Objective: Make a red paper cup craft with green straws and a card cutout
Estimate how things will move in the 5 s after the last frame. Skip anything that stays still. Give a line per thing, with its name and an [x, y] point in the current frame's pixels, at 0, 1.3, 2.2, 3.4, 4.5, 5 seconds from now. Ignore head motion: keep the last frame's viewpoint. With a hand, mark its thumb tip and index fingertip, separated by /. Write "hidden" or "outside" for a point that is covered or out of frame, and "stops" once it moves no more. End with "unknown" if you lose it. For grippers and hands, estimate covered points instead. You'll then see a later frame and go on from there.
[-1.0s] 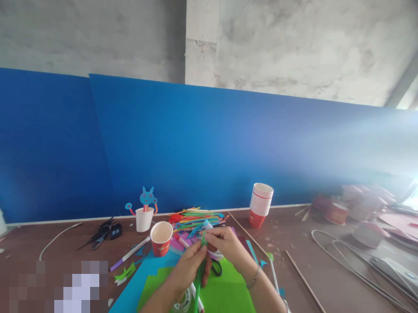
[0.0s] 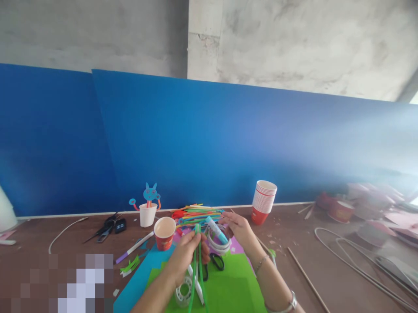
bundle of green straws: [197, 261] [174, 251] [166, 258] [186, 229] [190, 232] [173, 267]
small clear tape roll: [184, 291] [184, 291] [184, 291] [201, 234] [205, 239] [205, 243]
left hand: [204, 231]/[205, 238] [186, 219]/[186, 226] [183, 225]/[185, 239] [200, 229]/[197, 224] [203, 234]/[201, 235] [201, 241]/[198, 240]
right hand: [225, 219]/[220, 215] [247, 220]/[238, 221] [181, 243]/[171, 237] [205, 237]/[198, 246] [206, 240]/[206, 250] [206, 251]/[202, 248]

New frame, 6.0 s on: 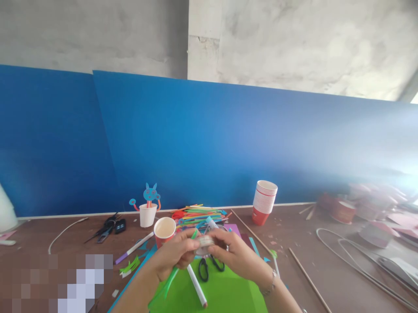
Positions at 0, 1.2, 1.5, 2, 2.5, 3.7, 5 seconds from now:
bundle of green straws: [174, 273] [169, 276] [168, 278] [171, 267] [173, 270] [175, 268] [189, 232]
small clear tape roll: [204, 243] [208, 251] [206, 253] [206, 233] [205, 247] [206, 242] [217, 240]
left hand: [202, 243]/[198, 240] [203, 252]/[200, 250] [205, 250]/[200, 251] [197, 225]/[196, 226] [207, 248]/[200, 243] [205, 237]/[203, 235] [202, 232]/[196, 240]
right hand: [207, 248]/[207, 251] [206, 262]/[208, 261] [206, 261]/[210, 266] [207, 239]/[214, 250] [207, 251]/[205, 254] [207, 247]/[210, 254] [209, 242]/[211, 239]

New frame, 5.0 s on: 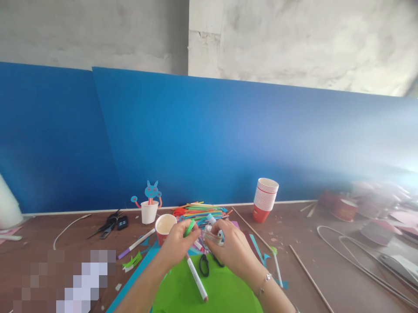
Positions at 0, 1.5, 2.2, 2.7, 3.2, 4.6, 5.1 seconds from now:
bundle of green straws: [190, 228] [194, 268] [192, 276] [203, 233] stops
small clear tape roll: [217, 237] [219, 237] [220, 237] [218, 237] [213, 244] stops
left hand: [203, 228]/[197, 236] [211, 232]/[207, 242] stops
right hand: [210, 239]/[211, 235] [211, 230]/[211, 246] [211, 231]/[214, 247] stops

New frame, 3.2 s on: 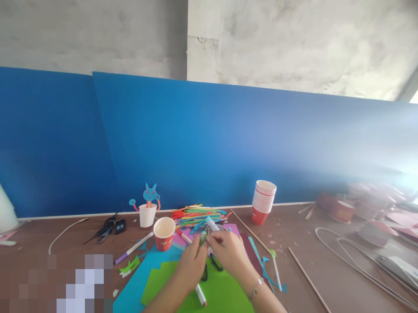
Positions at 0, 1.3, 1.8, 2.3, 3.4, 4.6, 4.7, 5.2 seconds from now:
bundle of green straws: [203, 239] [203, 239] [203, 239] [205, 236] [205, 238] [180, 283] [177, 287] [199, 233]
small clear tape roll: [211, 248] [210, 249] [211, 250] [209, 248] [209, 240] [204, 241] stops
right hand: [210, 237]/[212, 253] [211, 236]/[210, 251] [211, 237]/[212, 252] [209, 239]/[210, 253] [203, 246]/[202, 246] [201, 242]/[204, 226] [201, 241]/[205, 230] [202, 237]/[206, 237]

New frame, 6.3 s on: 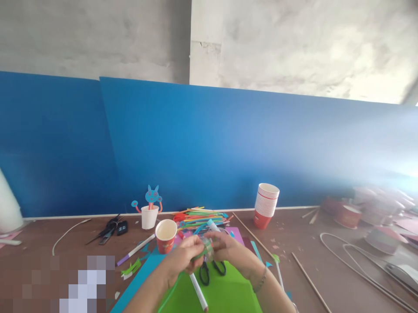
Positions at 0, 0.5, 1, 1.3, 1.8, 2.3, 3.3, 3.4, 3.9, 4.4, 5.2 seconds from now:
bundle of green straws: [202, 250] [176, 295] [178, 295] [180, 295] [181, 287] [181, 289] [175, 283] [175, 283] [171, 286] [204, 240] [156, 253]
small clear tape roll: [208, 247] [205, 242] [209, 237] [207, 241] [206, 241] [206, 247] [206, 247] [207, 250] [209, 254] [207, 260] [205, 243]
left hand: [207, 243]/[201, 250] [214, 257]/[207, 261] [215, 252]/[209, 253] [217, 262]/[216, 260] [210, 244]/[204, 250] [205, 236]/[200, 239] [206, 232]/[201, 239] [208, 235]/[202, 242] [210, 241]/[204, 247] [194, 247]/[204, 243] [193, 238]/[200, 230]
right hand: [212, 256]/[204, 237] [210, 238]/[204, 225] [210, 235]/[208, 226] [208, 241]/[204, 230] [204, 241]/[202, 229] [204, 239]/[208, 240] [206, 244]/[205, 240] [207, 241]/[205, 238] [208, 242]/[214, 252] [207, 235]/[213, 250] [198, 242]/[202, 236]

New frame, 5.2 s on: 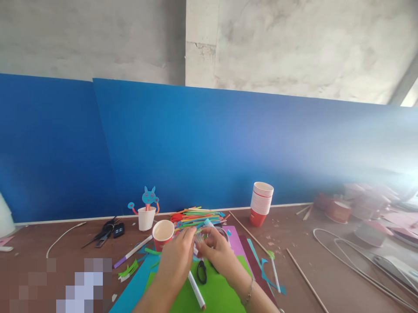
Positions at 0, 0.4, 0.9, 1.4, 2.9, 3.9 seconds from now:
bundle of green straws: [153, 253] [155, 255] [173, 284] [193, 238] [153, 247] [168, 284]
small clear tape roll: [201, 242] [201, 243] [203, 250] [202, 256] [188, 267] [201, 271]
black-handled scissors: [205, 270] [205, 270] [205, 270] [205, 270] hidden [235, 238]
left hand: [190, 237]/[197, 229] [193, 237]/[198, 232] [204, 240]/[200, 241] [198, 239]/[194, 248] [191, 249]/[195, 252] [194, 226]/[199, 231]
right hand: [195, 241]/[199, 235] [198, 241]/[197, 238] [199, 247]/[197, 248] [204, 243]/[203, 241] unknown

